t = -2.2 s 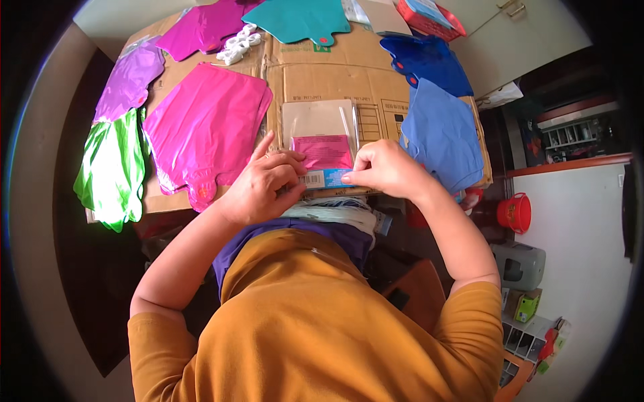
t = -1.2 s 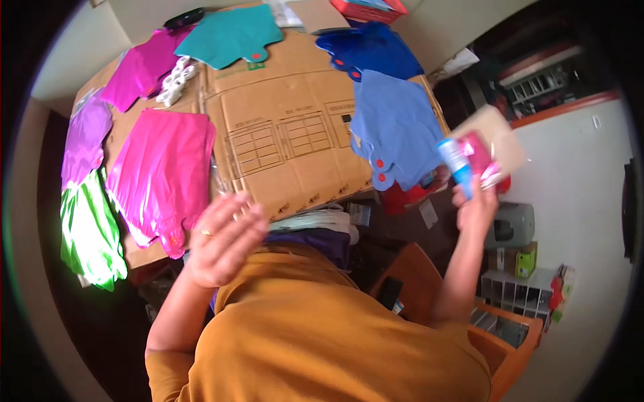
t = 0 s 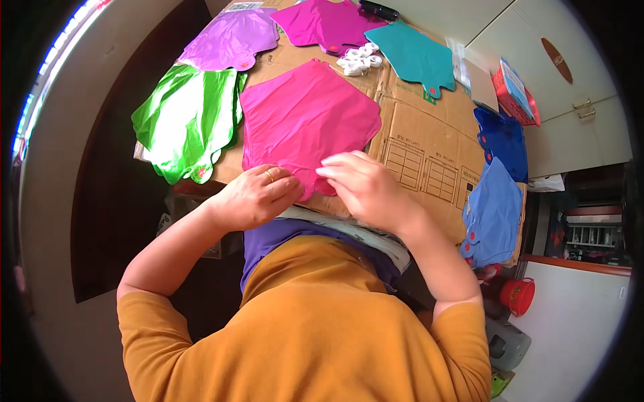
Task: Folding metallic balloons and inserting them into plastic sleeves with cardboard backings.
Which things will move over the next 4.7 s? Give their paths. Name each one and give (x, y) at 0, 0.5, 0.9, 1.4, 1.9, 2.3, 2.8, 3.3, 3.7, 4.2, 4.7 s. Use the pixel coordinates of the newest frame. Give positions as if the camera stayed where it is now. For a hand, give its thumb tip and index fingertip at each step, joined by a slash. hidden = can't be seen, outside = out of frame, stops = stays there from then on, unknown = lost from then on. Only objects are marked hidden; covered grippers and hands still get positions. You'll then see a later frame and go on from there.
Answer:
pink foil balloon: (309, 125) (310, 120) (312, 113) (473, 50) (418, 148) (361, 105) stops
bunch of foil balloons with green one on top: (188, 121) (188, 121) (188, 121) (188, 121) (188, 121) (188, 121) (185, 115) (188, 126) outside (219, 40) (223, 36)
left hand: (284, 204)/(302, 189) (284, 186)/(293, 180) (300, 163)/(298, 147) (296, 168)/(301, 129) (274, 149)/(280, 114) (200, 183)/(201, 159) (193, 180)/(193, 168) (174, 108)/(170, 90) (189, 141)/(181, 119) (236, 79)/(244, 66) (233, 54)/(232, 58)
right hand: (336, 183)/(325, 171) (321, 178)/(312, 170) (312, 167)/(313, 160) (520, 44)/(506, 49) (408, 215)/(411, 190) (389, 168)/(388, 147) (207, 153)/(208, 149) (182, 111)/(182, 108) outside (251, 45)/(239, 45) (244, 53)/(242, 52)

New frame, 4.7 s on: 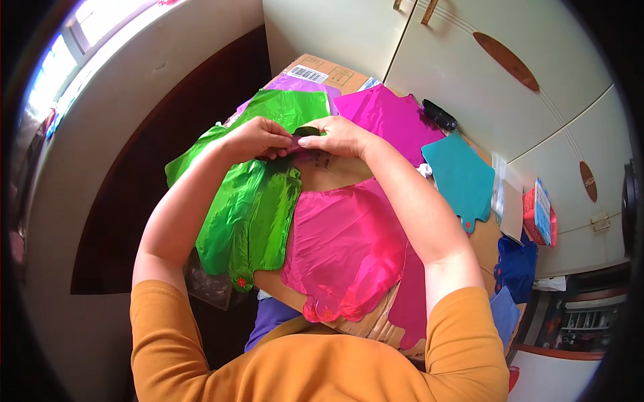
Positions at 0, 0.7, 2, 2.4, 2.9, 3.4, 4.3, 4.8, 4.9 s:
bunch of foil balloons with green one on top: (285, 110) (294, 101) (294, 93) (361, 37) (403, 81) (386, 111) (503, 95) (473, 171) (475, 172)
left hand: (292, 144)/(290, 145) (299, 129)/(291, 128) (293, 141)/(280, 136) (291, 147)/(286, 121) (379, 170)/(392, 162) (386, 153)/(381, 155) (381, 151)/(377, 133) (453, 225)/(466, 222) (453, 222)/(463, 220)
right hand: (304, 145)/(301, 138) (294, 143)/(305, 138) (307, 118)/(308, 111) (407, 29)/(413, 38) (411, 125)/(405, 123) (399, 144)/(402, 148) (558, 80)/(554, 82) (486, 202)/(479, 193) (487, 205)/(479, 197)

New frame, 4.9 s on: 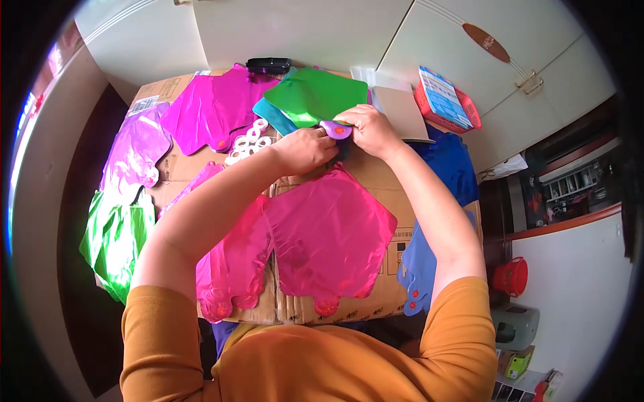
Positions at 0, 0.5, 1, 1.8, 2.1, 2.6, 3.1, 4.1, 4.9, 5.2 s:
bunch of foil balloons with green one on top: (315, 96) (328, 91) (330, 60) (453, 149) (453, 145) (461, 151) (532, 159) (456, 246) (499, 246) (559, 250)
left hand: (322, 158)/(334, 150) (323, 134)/(322, 131) (323, 144)/(320, 125) (399, 182)/(402, 179) (411, 181)/(411, 177) (439, 176)/(448, 171) (423, 182)/(423, 165) (418, 283)/(418, 280) (420, 275)/(427, 254) (424, 271)/(428, 252)
right hand: (352, 121)/(338, 118) (345, 129)/(334, 122) (364, 76)/(369, 79) (441, 180)/(441, 170) (440, 175)/(440, 165) (447, 173)/(452, 168) (563, 159)/(565, 163) (445, 282)/(450, 274) (516, 253)/(517, 248) (574, 237)/(575, 232)

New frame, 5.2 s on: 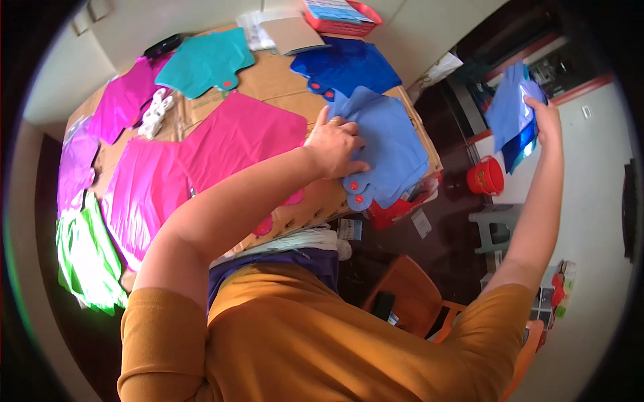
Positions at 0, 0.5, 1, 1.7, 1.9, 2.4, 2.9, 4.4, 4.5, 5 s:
bunch of foil balloons with green one on top: (515, 114) (241, 88) (239, 147) (232, 163) (230, 161) (221, 232) (241, 208) (243, 203) (242, 202) (240, 208)
left hand: (363, 163)/(360, 144) (273, 258)/(276, 251) (260, 261)/(269, 263) (246, 244)/(279, 241) (245, 244)/(275, 243) (231, 289)/(273, 253) (274, 274)/(281, 254) (275, 249)/(283, 249) (279, 249)/(284, 250) (282, 256)/(288, 251)
right hand: (526, 95)/(527, 94) (281, 111)/(261, 109) (289, 180)/(271, 166) (272, 202)/(267, 193) (274, 200)/(266, 189) (288, 283)/(262, 241) (285, 285)/(275, 239) (283, 240)/(274, 221) (282, 238)/(272, 219) (221, 195)/(219, 142)

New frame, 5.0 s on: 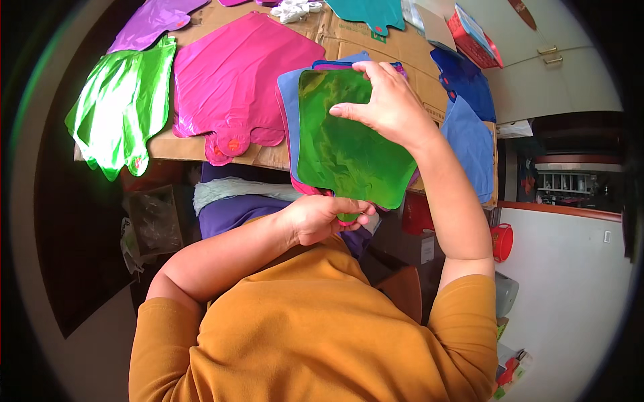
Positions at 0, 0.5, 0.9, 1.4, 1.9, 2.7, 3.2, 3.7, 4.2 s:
bunch of foil balloons with green one on top: (350, 136) (358, 135) (362, 126) (349, 123) (364, 142) (377, 141) (345, 128) stops
left hand: (365, 204)/(370, 202) (365, 198)/(366, 210) (364, 194)/(363, 210) (361, 197)/(363, 201) (354, 205)/(358, 211) (349, 200)/(342, 223) (349, 213)/(355, 209) (347, 199)/(353, 199) (362, 201)/(367, 208)
right hand: (339, 112)/(360, 67) (381, 114)/(388, 102) (341, 150)/(313, 138) (369, 154)/(352, 143) (428, 138)/(436, 136) (420, 106)/(406, 110) (371, 66)/(375, 76) (350, 60)/(362, 75) (354, 53)/(365, 56)

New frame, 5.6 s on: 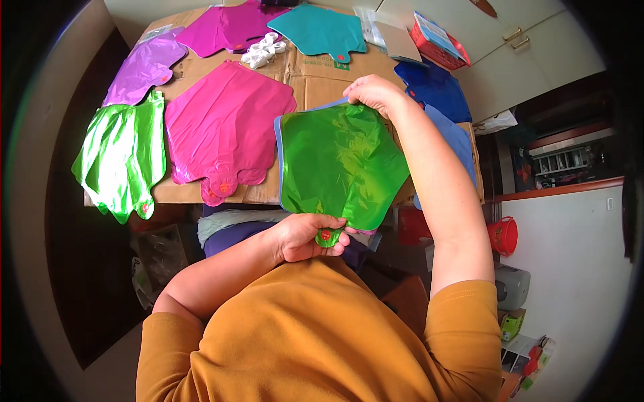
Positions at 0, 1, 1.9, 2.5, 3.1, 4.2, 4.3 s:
bunch of foil balloons with green one on top: (339, 163) (332, 165) (344, 162) (340, 163) (347, 161) (350, 164) (355, 166)
left hand: (344, 218)/(352, 223) (349, 219)/(354, 227) (352, 217)/(355, 222) (335, 208)/(350, 211) (338, 219)/(353, 215) (355, 217)/(356, 222) (357, 220)/(357, 225)
right hand: (350, 102)/(344, 97) (324, 93)/(346, 95) (358, 93)/(357, 95) (357, 104)/(345, 95) (364, 103)/(352, 96) (348, 100)/(349, 102) (358, 102)/(355, 102)

